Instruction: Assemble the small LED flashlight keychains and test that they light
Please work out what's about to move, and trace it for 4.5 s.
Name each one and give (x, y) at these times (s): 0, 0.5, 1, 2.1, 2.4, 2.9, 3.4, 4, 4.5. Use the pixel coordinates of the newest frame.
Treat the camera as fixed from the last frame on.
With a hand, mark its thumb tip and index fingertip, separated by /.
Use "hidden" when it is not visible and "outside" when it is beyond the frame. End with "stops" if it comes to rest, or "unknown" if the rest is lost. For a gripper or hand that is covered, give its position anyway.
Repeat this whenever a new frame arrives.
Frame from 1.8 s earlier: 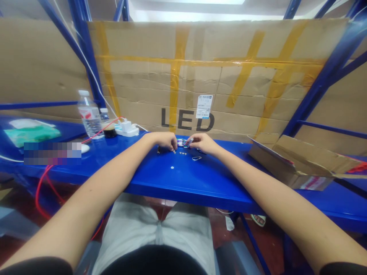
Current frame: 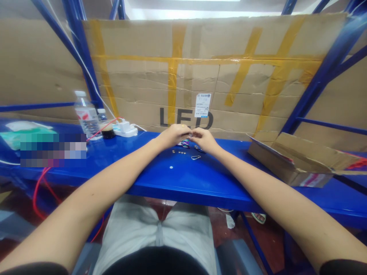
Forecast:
right hand: (188, 138)/(188, 136) (191, 137)/(190, 136) (195, 132)/(190, 134) (193, 134)/(189, 133) (193, 134)/(189, 133) (194, 134)/(189, 134) (195, 134)/(189, 134) (193, 134)/(190, 133) (196, 131)/(188, 132)

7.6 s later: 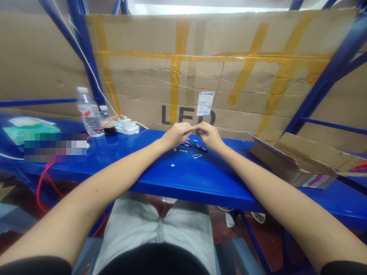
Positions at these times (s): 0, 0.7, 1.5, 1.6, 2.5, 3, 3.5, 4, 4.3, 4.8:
small silver flashlight body: (194, 131) (194, 129) (195, 131) (195, 131) (195, 131) (194, 133) (189, 140) (190, 143) stops
left hand: (194, 131)/(198, 130) (194, 132)/(195, 131) (194, 133)/(196, 133) (194, 133)/(196, 134) (193, 134)/(195, 135) (193, 134)/(195, 134) (182, 139)/(185, 141) (173, 149)/(179, 149) (172, 150)/(176, 149) (170, 149)/(173, 148)
right hand: (198, 132)/(191, 132) (199, 128)/(192, 129) (198, 131)/(191, 131) (198, 131)/(191, 131) (200, 133)/(194, 133) (196, 136)/(191, 134) (194, 143)/(188, 142) (190, 147)/(189, 146) (190, 147)/(189, 147) (191, 148)/(186, 146)

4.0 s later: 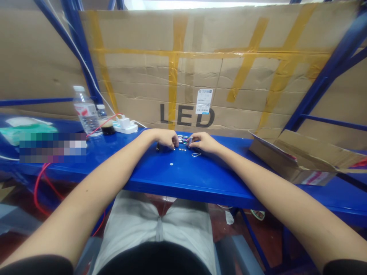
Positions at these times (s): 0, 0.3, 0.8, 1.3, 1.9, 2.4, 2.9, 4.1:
left hand: (172, 148)/(178, 148) (171, 148)/(175, 148) (169, 148)/(172, 147) (169, 145)/(171, 145) (190, 139)/(189, 139) (191, 138)/(192, 138) (173, 149)/(177, 147) (188, 140)/(189, 140)

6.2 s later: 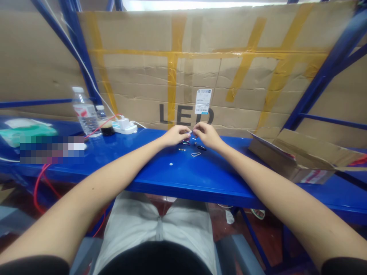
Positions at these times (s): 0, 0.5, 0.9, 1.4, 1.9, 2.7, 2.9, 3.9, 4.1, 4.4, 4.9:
right hand: (194, 131)/(194, 132) (195, 134)/(194, 139) (195, 137)/(197, 143) (194, 140)/(199, 142) (197, 138)/(200, 140) stops

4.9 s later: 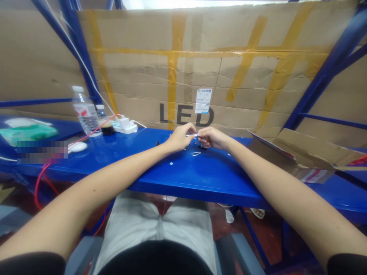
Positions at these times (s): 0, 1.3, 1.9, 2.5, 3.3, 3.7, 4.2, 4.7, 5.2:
small silver flashlight body: (193, 135) (195, 134) (193, 135) (193, 135) (188, 129) (182, 129) (183, 134) (183, 137) (183, 138)
metal keychain clip: (196, 154) (196, 154) (196, 154) (196, 154) (196, 154) (194, 154) (192, 148) (189, 144) (187, 144)
left hand: (194, 136)/(195, 134) (193, 135)/(196, 133) (194, 136)/(196, 134) (194, 136)/(196, 135) (189, 131)/(192, 129) (183, 129)/(186, 128) (186, 134)/(187, 134) (184, 138)/(185, 136) (185, 139)/(185, 137)
right hand: (197, 137)/(202, 139) (197, 137)/(202, 137) (197, 136)/(203, 136) (196, 135)/(202, 136) (199, 141)/(200, 142) (197, 155)/(196, 155) (195, 147)/(196, 150) (193, 144)/(193, 147) (192, 145)/(190, 149)

